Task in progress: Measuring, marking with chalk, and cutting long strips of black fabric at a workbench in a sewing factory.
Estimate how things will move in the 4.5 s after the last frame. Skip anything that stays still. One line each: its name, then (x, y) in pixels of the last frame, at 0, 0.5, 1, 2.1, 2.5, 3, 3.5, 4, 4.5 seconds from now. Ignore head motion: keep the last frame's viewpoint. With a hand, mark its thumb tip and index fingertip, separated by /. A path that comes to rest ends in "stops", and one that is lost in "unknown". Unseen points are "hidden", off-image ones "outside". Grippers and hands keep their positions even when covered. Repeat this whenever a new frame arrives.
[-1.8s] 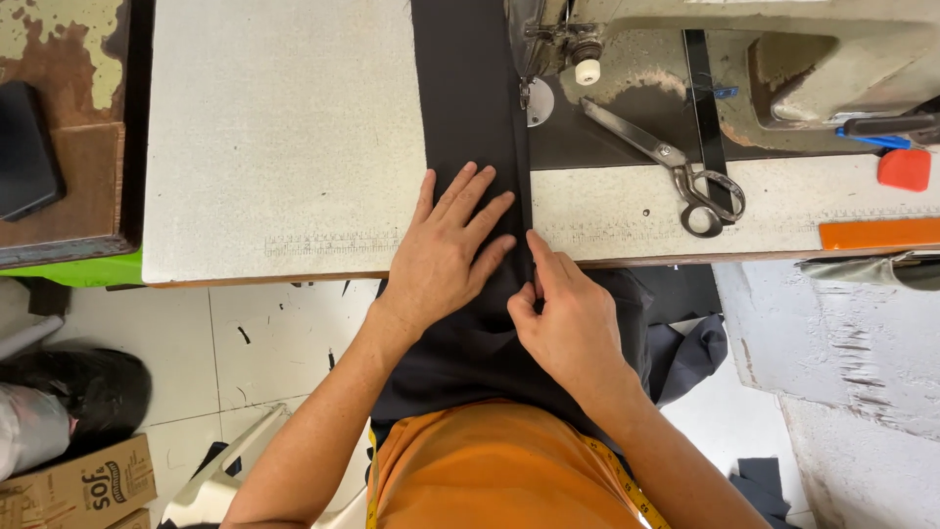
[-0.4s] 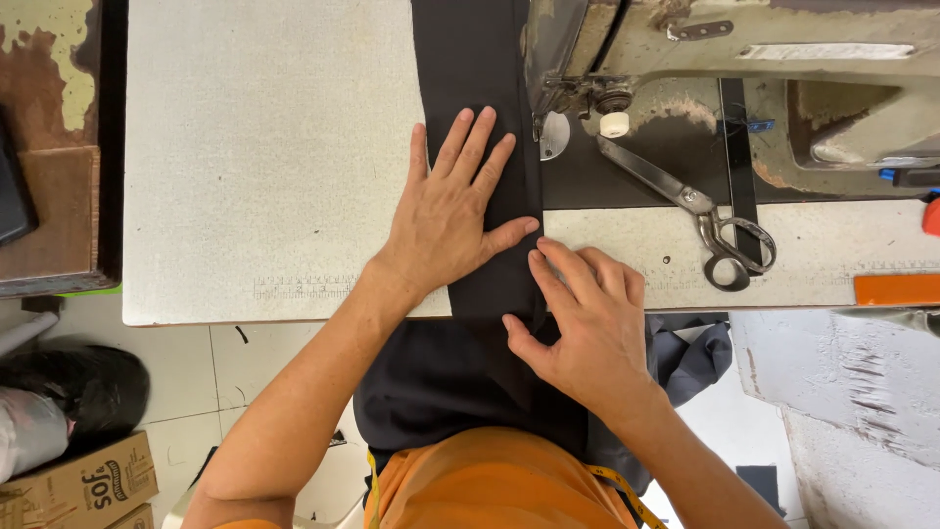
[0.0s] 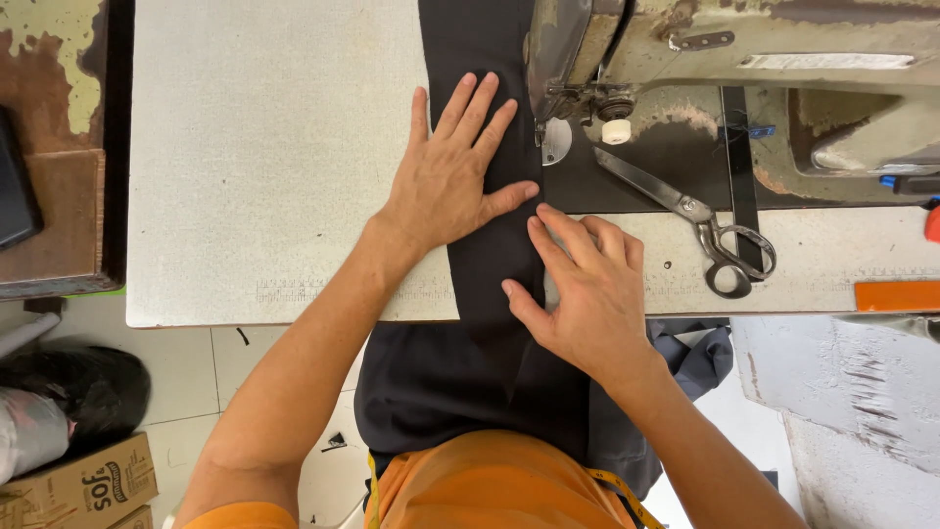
long black fabric strip: (492, 242) (483, 137) (490, 174) (497, 114) (488, 188) (488, 187) (492, 179) (488, 145) (482, 101)
left hand: (537, 190)/(512, 100) (533, 269)/(519, 200) (534, 310)/(525, 263) (521, 216)/(514, 170) (511, 325)/(552, 350) (535, 311)/(552, 331) (535, 337)/(549, 365) (538, 285)/(526, 214) (539, 239)/(521, 157)
right hand: (509, 281)/(534, 226) (517, 321)/(537, 261) (531, 332)/(528, 277) (533, 279)/(535, 217) (560, 290)/(533, 245) (554, 329)/(530, 271) (544, 357)/(528, 299) (548, 366)/(528, 312) (545, 317)/(528, 259)

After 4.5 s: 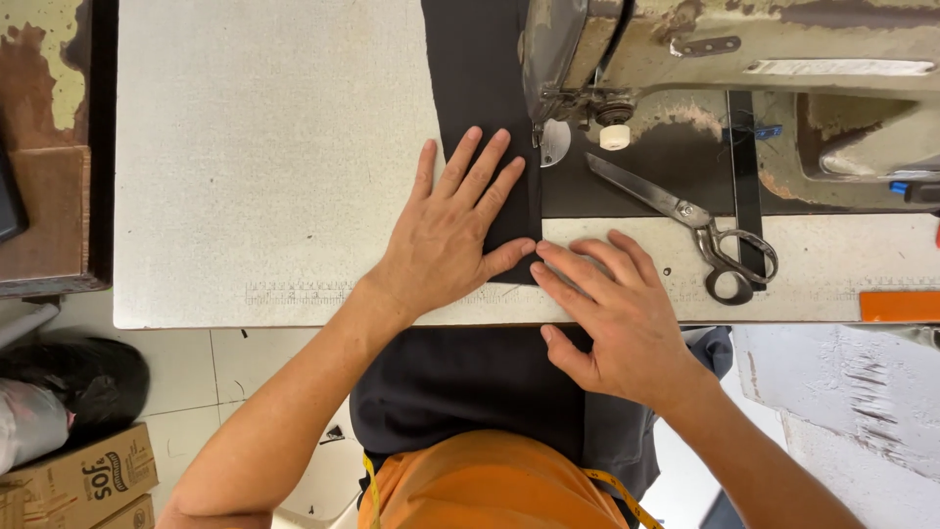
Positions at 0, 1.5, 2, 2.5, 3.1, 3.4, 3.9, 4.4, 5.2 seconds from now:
long black fabric strip: (482, 103) (492, 44) (504, 31) (488, 3) (279, 12) (282, 40) (334, 150) (364, 182) (477, 111)
large metal scissors: (692, 215) (692, 215) (692, 215) (692, 215) (692, 224) (514, 337) (620, 283) (677, 233) (677, 233)
left hand: (539, 245)/(521, 160) (530, 127)/(519, 33) (536, 60)/(521, 3) (531, 69)/outside (389, 100)/(337, 40) (401, 142)/(351, 79) (463, 332)/(429, 247) (422, 297)/(418, 249) outside
right hand: (544, 326)/(528, 267) (539, 231)/(546, 169) unknown

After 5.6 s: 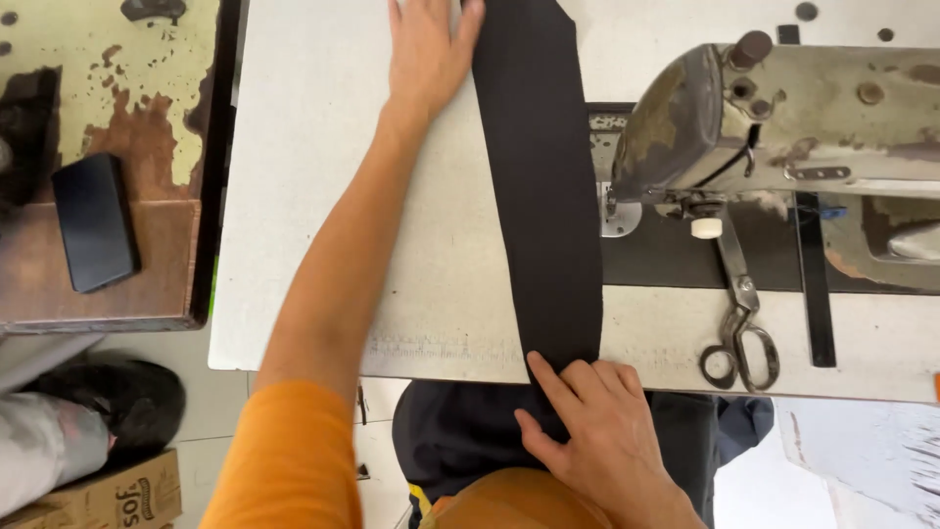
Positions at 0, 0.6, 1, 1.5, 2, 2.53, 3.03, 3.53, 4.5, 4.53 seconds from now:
long black fabric strip: (543, 184) (587, 200) (587, 235) stops
red tailor's chalk: outside outside outside outside outside outside outside (895, 342) (595, 392) (602, 393)
yellow and white measuring tape: (420, 503) (420, 503) (420, 503) (420, 503) (415, 497) (509, 503) (522, 438) (505, 441) (485, 455) (488, 455)
left hand: (487, 30)/outside (566, 144)/(550, 80) (544, 412)/(534, 326) (534, 520)/(534, 521) outside (572, 447)/(599, 442) (541, 411)/(547, 409) (627, 353)/(631, 343) (533, 350)/(532, 342) (535, 348)/(534, 341)
right hand: (519, 411)/(531, 358) (557, 406)/(576, 357) (645, 463)/(649, 428) outside (561, 525)/(532, 494) (599, 478)/(585, 486) outside outside (589, 404)/(589, 403) (596, 406)/(592, 403)

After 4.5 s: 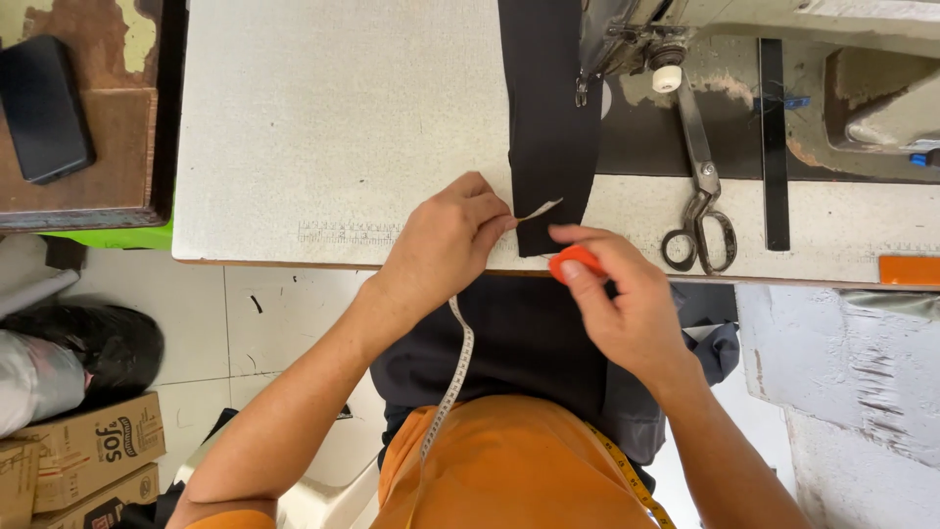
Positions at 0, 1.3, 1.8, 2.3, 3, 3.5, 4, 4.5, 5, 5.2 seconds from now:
long black fabric strip: (546, 118) (546, 118) (546, 118) (550, 92) (558, 150) (554, 146) (554, 146) (554, 146) (559, 146) (547, 145)
red tailor's chalk: (573, 263) (584, 204) (583, 208) (578, 240) (587, 282) (607, 217) (587, 183) (575, 184) (562, 193) (602, 224)
yellow and white measuring tape: (464, 360) (466, 333) (469, 331) (483, 318) (447, 349) (454, 335) (457, 333) (455, 330) (450, 318) (438, 363)
left hand: (508, 221)/(508, 217) (500, 220)/(503, 217) (500, 221)/(503, 218) (547, 132)/(550, 129) (484, 217)/(491, 210) (500, 194)/(500, 196) (501, 190)/(496, 195) (499, 189)/(496, 197) (531, 144)/(525, 153) (527, 231)/(523, 234)
right hand: (565, 261)/(562, 263) (580, 210)/(579, 226) (580, 213)/(580, 228) (574, 254)/(595, 274) (574, 286)/(566, 281) (607, 215)/(603, 248) (587, 177)/(584, 207) (578, 182)/(580, 206) (552, 196)/(583, 227) (598, 226)/(640, 272)

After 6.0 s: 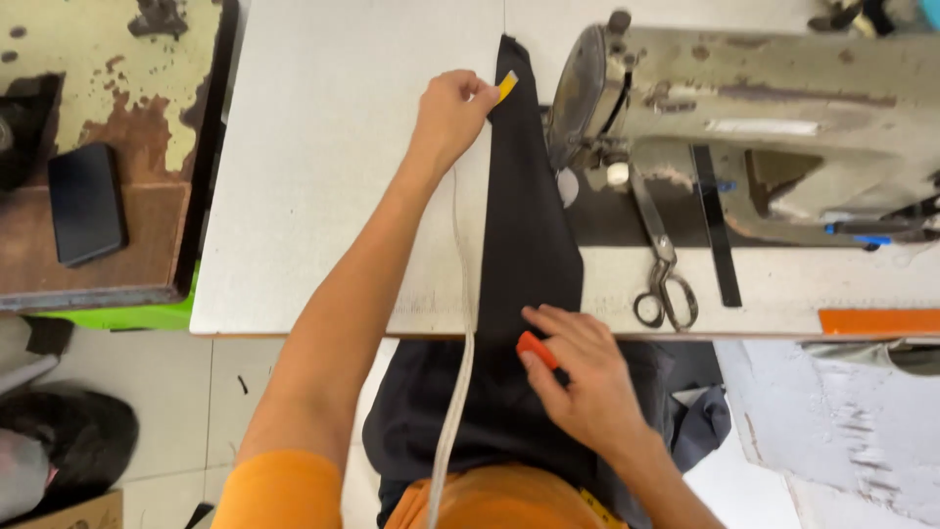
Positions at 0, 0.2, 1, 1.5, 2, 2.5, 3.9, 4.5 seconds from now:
long black fabric strip: (529, 250) (515, 235) (506, 200) (503, 220) (503, 220) (503, 220) (506, 225) (522, 265)
red tailor's chalk: (535, 350) (513, 345) (511, 363) (511, 370) (509, 366) (526, 309) (507, 328) (548, 347)
yellow and white measuring tape: (468, 338) (454, 273) (413, 316) (417, 380) (422, 377) (417, 375) (420, 373) (433, 398)
left hand: (490, 89)/(484, 112) (516, 59)/(512, 68) (422, 136)/(418, 147) (448, 252)/(445, 254) (446, 250)/(444, 252) (447, 254)/(444, 255) (484, 222)/(474, 220) (457, 282)/(455, 287)
right hand: (528, 355)/(533, 356) (507, 347)/(512, 350) (501, 367)/(509, 373) (495, 375)/(513, 391) (494, 370)/(513, 389) (519, 312)/(528, 338) (509, 339)/(521, 359) (536, 350)/(542, 363)

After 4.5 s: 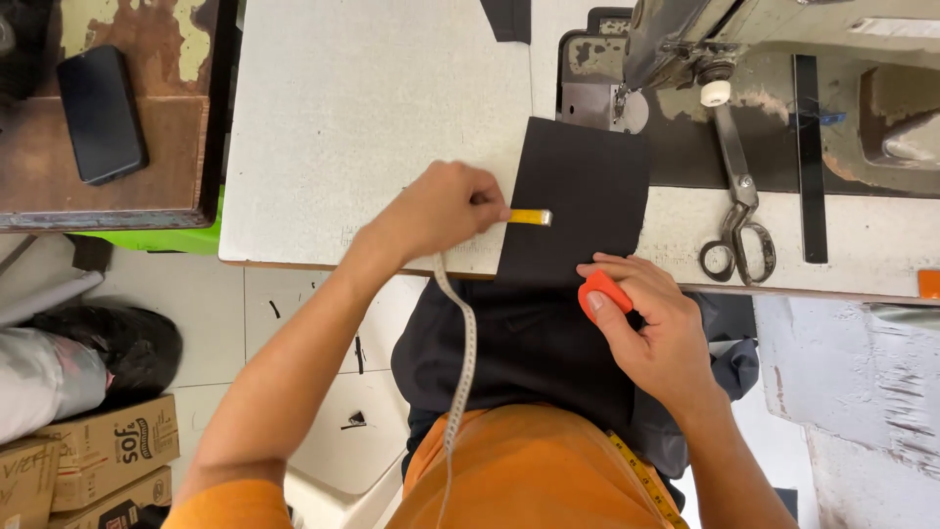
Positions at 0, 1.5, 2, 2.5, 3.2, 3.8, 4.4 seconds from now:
long black fabric strip: (580, 198) (577, 176) (577, 176) (576, 285) (562, 273) stops
long black fabric strip: (508, 18) (508, 18) (508, 18) (492, 60) (502, 86) stops
red tailor's chalk: (602, 292) (568, 213) (573, 212) (622, 264) (623, 293) (616, 256) (586, 226)
yellow and white measuring tape: (470, 338) (450, 324) (458, 321) (471, 379) (474, 352) (463, 349) (456, 348)
left hand: (502, 215)/(499, 220) (501, 204)/(500, 209) (503, 196)/(505, 202) (559, 266)/(552, 262) (516, 224)/(513, 228) stops
right hand: (589, 295)/(593, 309) (570, 215)/(569, 249) (569, 215)/(572, 246) (602, 262)/(599, 266) (609, 291)/(615, 309) (608, 257)/(626, 296) (582, 234)/(591, 266)

